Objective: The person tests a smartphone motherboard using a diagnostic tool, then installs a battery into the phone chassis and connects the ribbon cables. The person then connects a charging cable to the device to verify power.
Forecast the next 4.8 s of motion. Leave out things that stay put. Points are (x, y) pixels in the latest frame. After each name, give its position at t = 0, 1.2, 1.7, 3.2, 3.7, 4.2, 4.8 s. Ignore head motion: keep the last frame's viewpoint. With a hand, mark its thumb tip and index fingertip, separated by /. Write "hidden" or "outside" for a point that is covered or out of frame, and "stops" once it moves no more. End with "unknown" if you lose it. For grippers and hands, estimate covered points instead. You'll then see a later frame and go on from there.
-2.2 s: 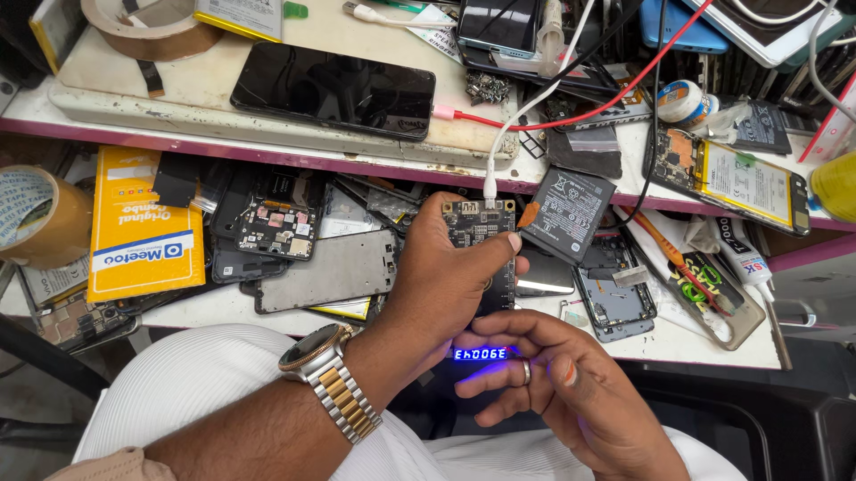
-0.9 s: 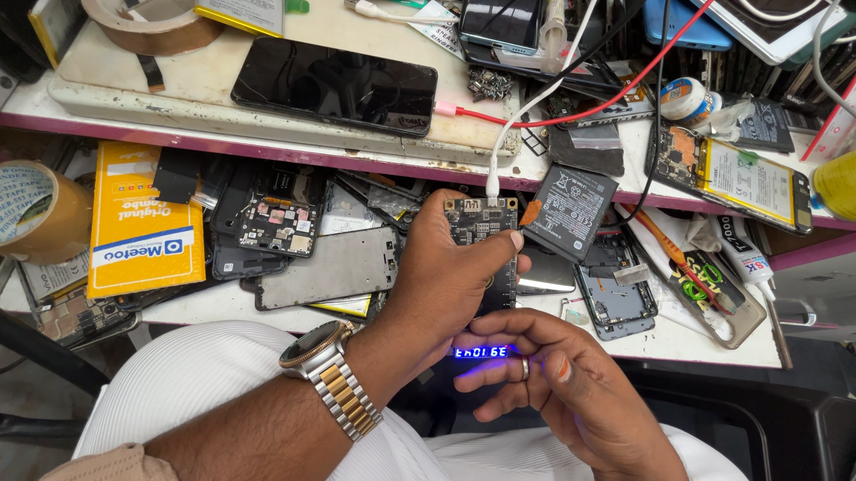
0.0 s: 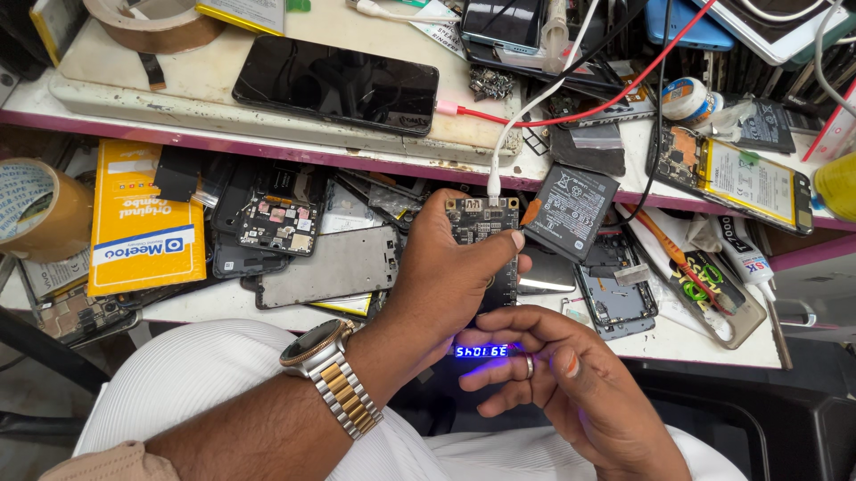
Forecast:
right hand: (572, 346)/(487, 322) (569, 349)/(482, 325) (540, 370)/(468, 335) (506, 393)/(461, 335) stops

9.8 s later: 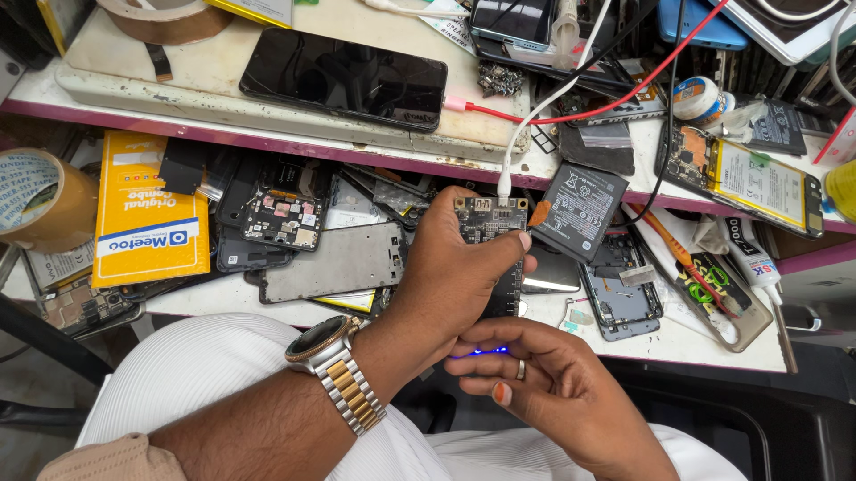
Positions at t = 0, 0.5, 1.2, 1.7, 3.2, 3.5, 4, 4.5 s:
right hand: (500, 394)/(466, 340) (497, 394)/(465, 341) (500, 376)/(468, 341) (519, 395)/(473, 339) (544, 374)/(512, 322) (544, 392)/(503, 343) (467, 456)/(418, 388) (473, 454)/(417, 382)

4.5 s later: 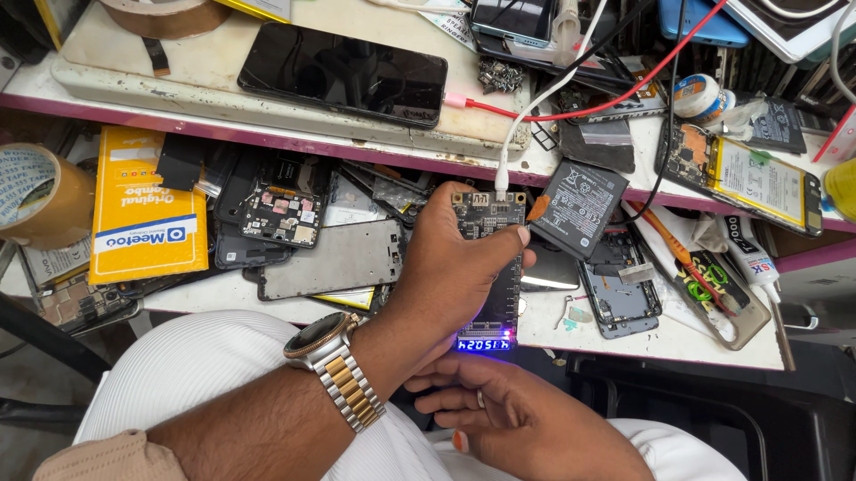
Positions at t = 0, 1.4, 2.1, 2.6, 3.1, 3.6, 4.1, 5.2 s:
small thin bent wire: (564, 309) (564, 309) (564, 309) (564, 309) (564, 309) (564, 309) (568, 313) (544, 318)
right hand: (472, 451)/(417, 379) (445, 452)/(418, 386) (443, 448)/(422, 384) (438, 449)/(425, 383) (476, 425)/(455, 376) (578, 327)/(585, 340) (558, 328)/(572, 342) (575, 322)/(575, 310)

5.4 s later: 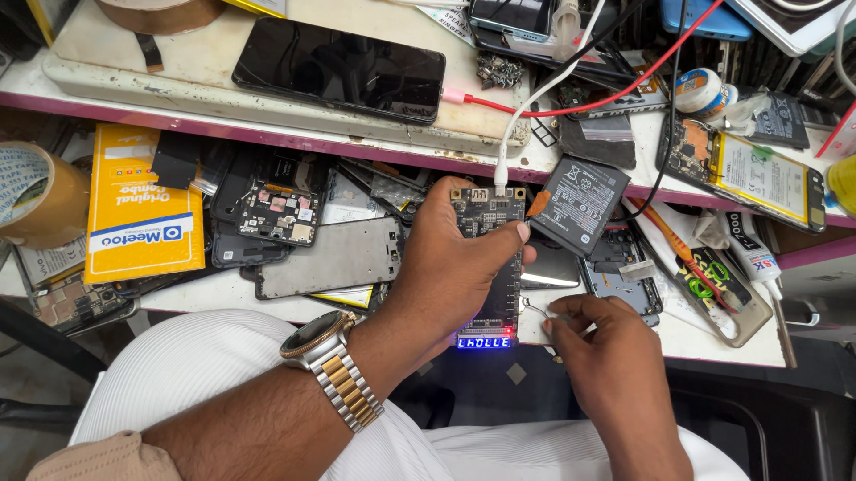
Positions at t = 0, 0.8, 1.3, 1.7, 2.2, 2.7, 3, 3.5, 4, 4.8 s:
small thin bent wire: (542, 310) (588, 291) (602, 303) (582, 305) (542, 304) (540, 305) (536, 296) (563, 281) (588, 296) (585, 328)
right hand: (547, 320)/(559, 313) (598, 304)/(595, 298) (612, 306)/(603, 295) (599, 308)/(589, 300) (557, 314)/(545, 299) (564, 316)/(550, 306) (543, 323)/(533, 277) (578, 302)/(573, 284) (571, 301)/(562, 275) (599, 332)/(583, 320)

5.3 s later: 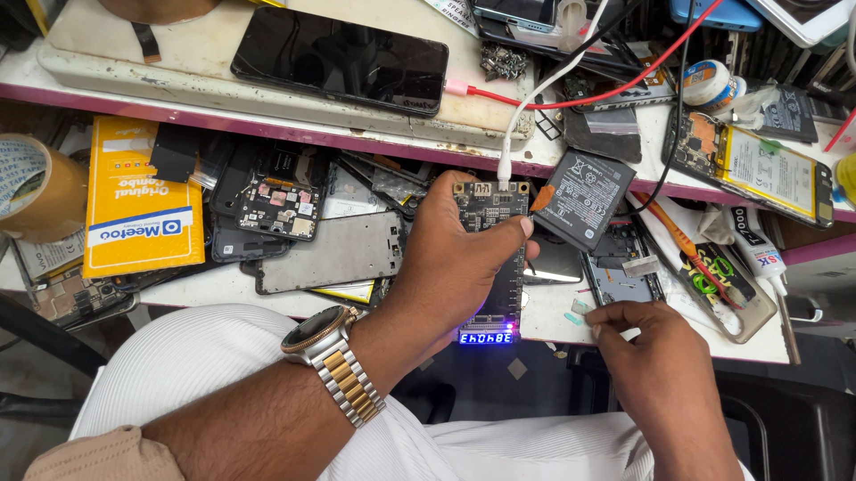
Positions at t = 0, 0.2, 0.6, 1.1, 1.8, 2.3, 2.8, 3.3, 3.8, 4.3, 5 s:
right hand: (602, 331)/(601, 325) (592, 331)/(594, 329) (587, 329)/(589, 324) (579, 320)/(602, 331) (605, 317)/(599, 322) (575, 326)/(589, 333) (602, 312)/(602, 319) (595, 317)/(597, 297) (591, 321)/(597, 314) (596, 315)/(597, 303) (587, 317)/(594, 308)

